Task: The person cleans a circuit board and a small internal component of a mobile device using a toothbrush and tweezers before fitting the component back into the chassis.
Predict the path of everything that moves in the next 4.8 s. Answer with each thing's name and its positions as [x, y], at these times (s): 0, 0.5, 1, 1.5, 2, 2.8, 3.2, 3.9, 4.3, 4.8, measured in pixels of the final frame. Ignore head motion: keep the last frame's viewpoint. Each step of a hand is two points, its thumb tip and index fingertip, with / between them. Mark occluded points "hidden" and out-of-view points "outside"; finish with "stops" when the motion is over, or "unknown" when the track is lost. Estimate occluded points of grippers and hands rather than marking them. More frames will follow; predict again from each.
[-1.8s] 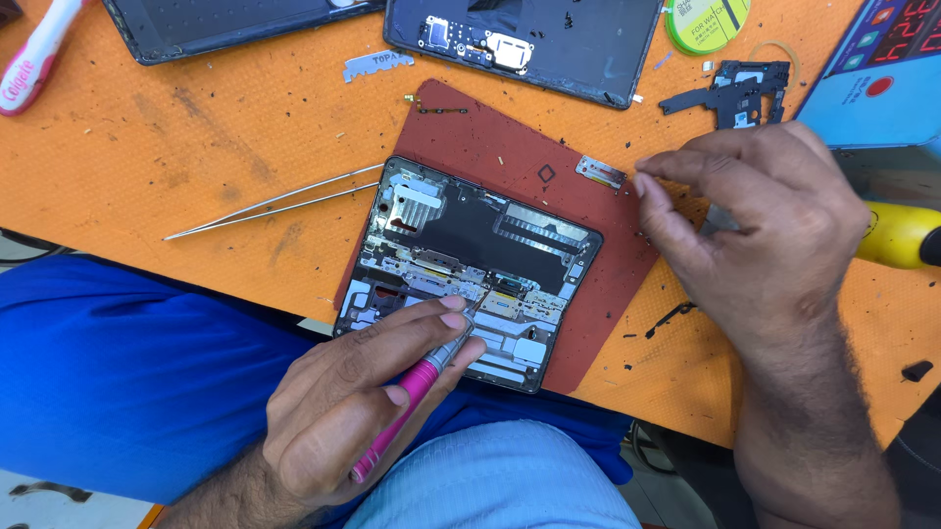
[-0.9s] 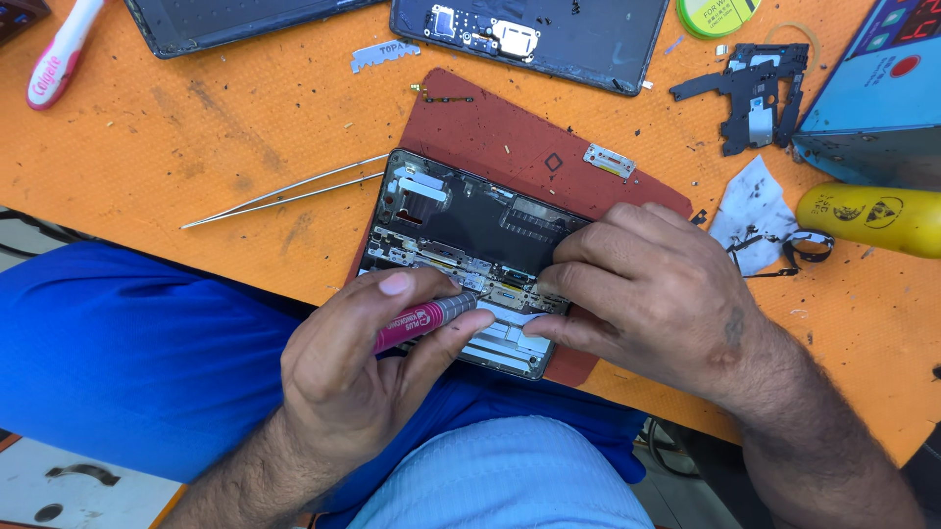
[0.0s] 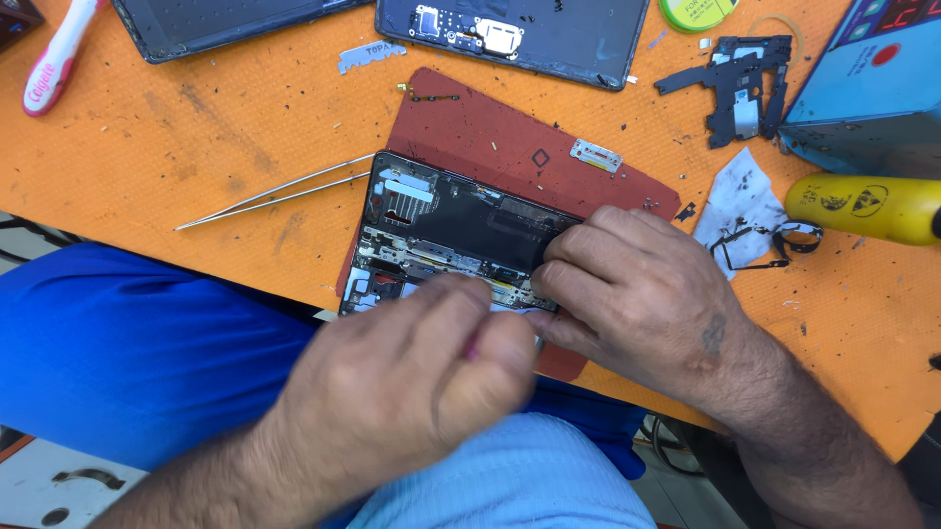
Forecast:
pink precision screwdriver: [473, 344] hidden hidden hidden [439, 309] [391, 304] [465, 324] [517, 360] hidden hidden
open foldable phone chassis: [459, 264] [472, 264] [465, 264] [467, 263] [476, 264] [471, 261] [471, 261] [478, 259] [486, 271] [484, 288]
left hand: [502, 343]/[500, 329] [495, 373]/[503, 344] [508, 307]/[486, 264] [483, 373]/[499, 326] [493, 322]/[418, 285] [459, 313]/[344, 271] [516, 328]/[455, 294] [531, 383]/[555, 357] [542, 380]/[559, 358] [515, 367]/[552, 338]
right hand: [542, 331]/[552, 290] [541, 358]/[555, 339] [541, 303]/[541, 275] [517, 313]/[525, 281] [505, 313]/[514, 282] [600, 184]/[608, 167] [618, 210]/[625, 187] [564, 317]/[552, 283] [561, 323]/[552, 283] [543, 315]/[551, 287]

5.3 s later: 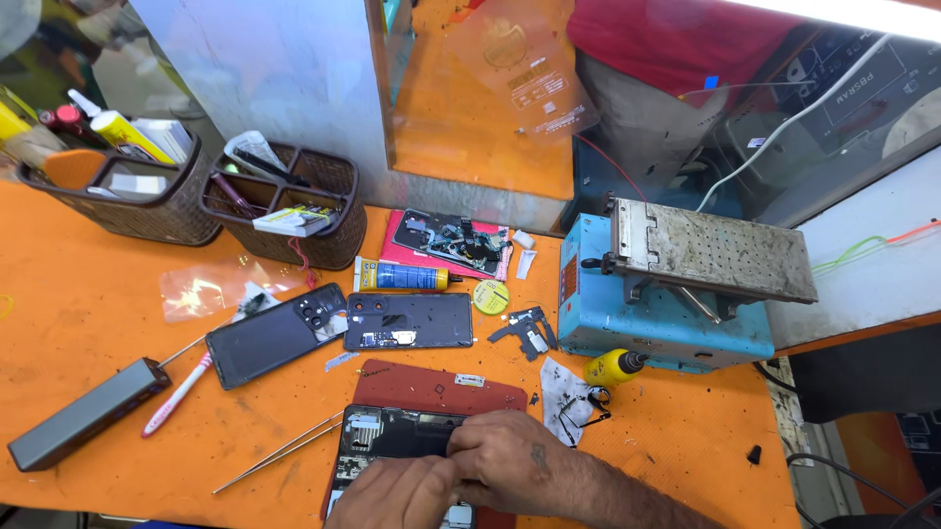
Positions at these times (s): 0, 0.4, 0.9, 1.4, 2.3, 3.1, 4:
pink precision screwdriver: hidden hidden hidden [415, 493] [351, 492] [358, 476] [354, 473]
small metal bracket with yellow stripe: [420, 482] [420, 482] [420, 482] [420, 482] [420, 482] [422, 500] [452, 498]
left hand: [450, 490]/[445, 465] [447, 500]/[448, 472] [446, 518]/[440, 476] [439, 506]/[409, 466] [391, 492]/[324, 463] [395, 477]/[343, 436] [391, 477]/[342, 436]
right hand: [456, 502]/[458, 476] [451, 499]/[463, 480] [469, 504]/[461, 480] [459, 510]/[451, 484] [482, 417]/[476, 409] outside/[449, 496] [464, 499]/[455, 483]

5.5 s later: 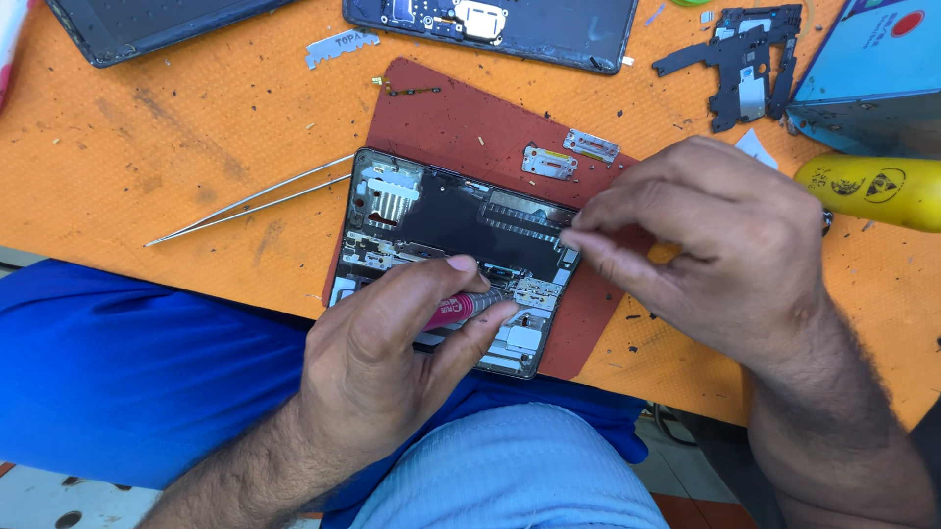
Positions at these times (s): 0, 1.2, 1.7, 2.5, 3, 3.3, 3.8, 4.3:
pink precision screwdriver: [453, 309] [514, 383] hidden hidden hidden hidden hidden [458, 318]
open foldable phone chassis: [456, 262] [461, 260] [462, 265] [476, 270] [478, 274] [478, 274] [469, 270] [470, 268]
left hand: [510, 312]/[443, 267] [552, 368]/[556, 354] [551, 414]/[572, 394] [528, 376]/[558, 340] [536, 380]/[557, 344] [529, 368]/[551, 342] [533, 332]/[522, 306] [518, 323]/[437, 285]
right hand: [583, 226]/[600, 209] [547, 323]/[565, 276] [564, 314]/[566, 269] [606, 291]/[601, 252] [611, 299]/[609, 266] [694, 193]/[718, 172] [564, 316]/[557, 282] [563, 302]/[571, 280]

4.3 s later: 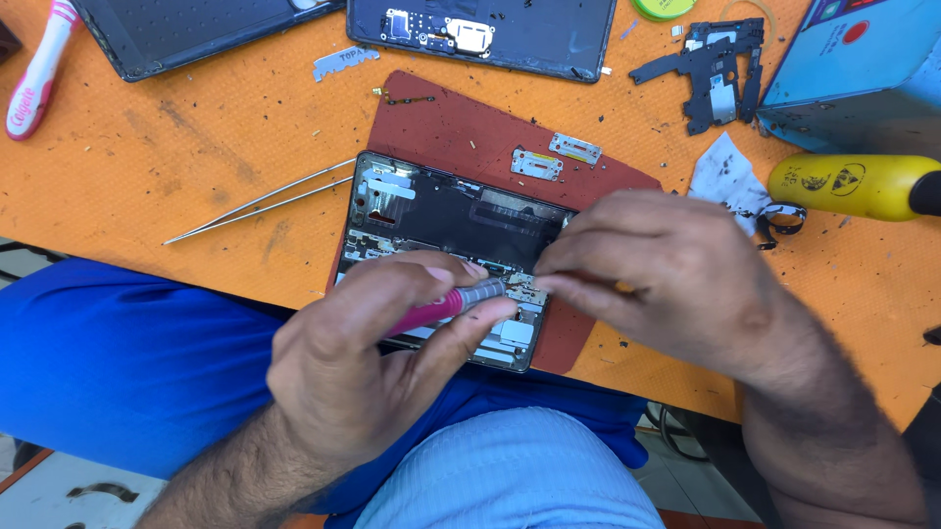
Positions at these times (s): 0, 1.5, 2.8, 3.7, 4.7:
pink precision screwdriver: [441, 306] [341, 299] [354, 304] stops
perforated silver hinge plate: [525, 291] [525, 291] hidden hidden [619, 305]
left hand: [501, 313]/[418, 271] [420, 306]/[316, 235] [445, 303]/[352, 228] [448, 299]/[354, 226] [447, 308]/[360, 228]
right hand: [546, 296]/[552, 274] [568, 307]/[542, 262] [546, 293]/[515, 265] [587, 313]/[530, 279] [650, 328]/[624, 304]

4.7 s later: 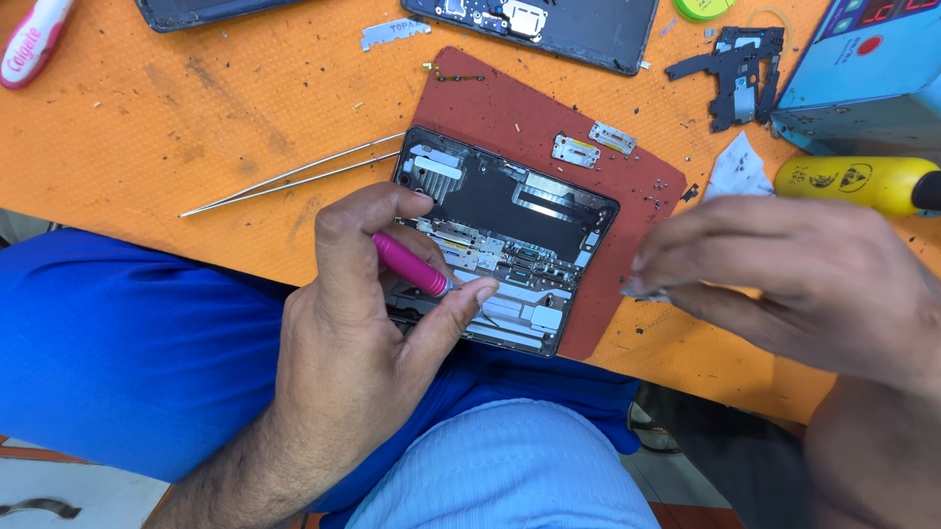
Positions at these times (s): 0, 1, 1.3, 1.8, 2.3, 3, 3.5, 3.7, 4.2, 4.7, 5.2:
pink precision screwdriver: [426, 278] [225, 125] [240, 139] stops
open foldable phone chassis: [493, 245] [473, 242] [482, 245] [489, 248] [493, 247] [494, 248] [495, 248] [498, 248] [499, 248] [494, 248] [485, 254]
perforated silver hinge plate: [644, 289] hidden hidden [656, 274] [656, 274] [656, 274] [656, 274] [656, 274] [656, 274] [656, 274] hidden
left hand: [480, 288]/[400, 201] [230, 151]/[209, 149] [346, 188]/[303, 141] [503, 346]/[527, 188] [499, 340]/[519, 190] [496, 344]/[514, 196] [500, 348]/[516, 196] [496, 349]/[515, 200] [497, 347]/[518, 194] [498, 341]/[512, 193] [492, 348]/[506, 193]
right hand: [669, 313]/[646, 289] [583, 309]/[605, 278] [544, 298]/[568, 270] [544, 288]/[559, 275] [538, 289]/[535, 264] [551, 289]/[540, 264] [549, 285]/[550, 267] [548, 286]/[558, 272] [524, 292]/[529, 272] [504, 291]/[515, 269] [511, 270]/[510, 252]

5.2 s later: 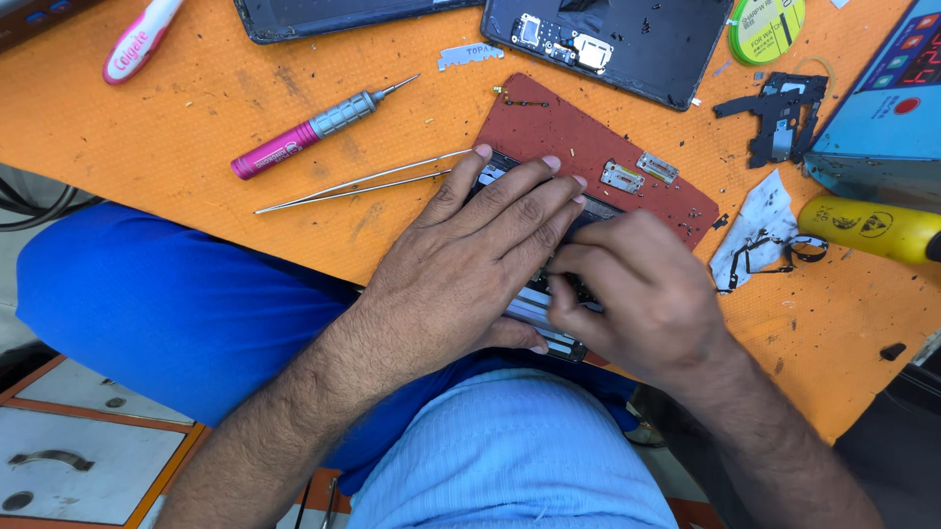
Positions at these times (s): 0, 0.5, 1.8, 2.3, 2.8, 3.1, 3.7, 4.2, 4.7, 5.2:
right hand: [564, 276]/[568, 260] [545, 287]/[548, 264] [557, 291]/[567, 269] [584, 262]/[585, 239] [546, 290]/[549, 265] [556, 289]/[556, 268] [588, 302]/[586, 271] [556, 316]/[560, 301] [569, 298]/[580, 291] [574, 301]/[583, 295]

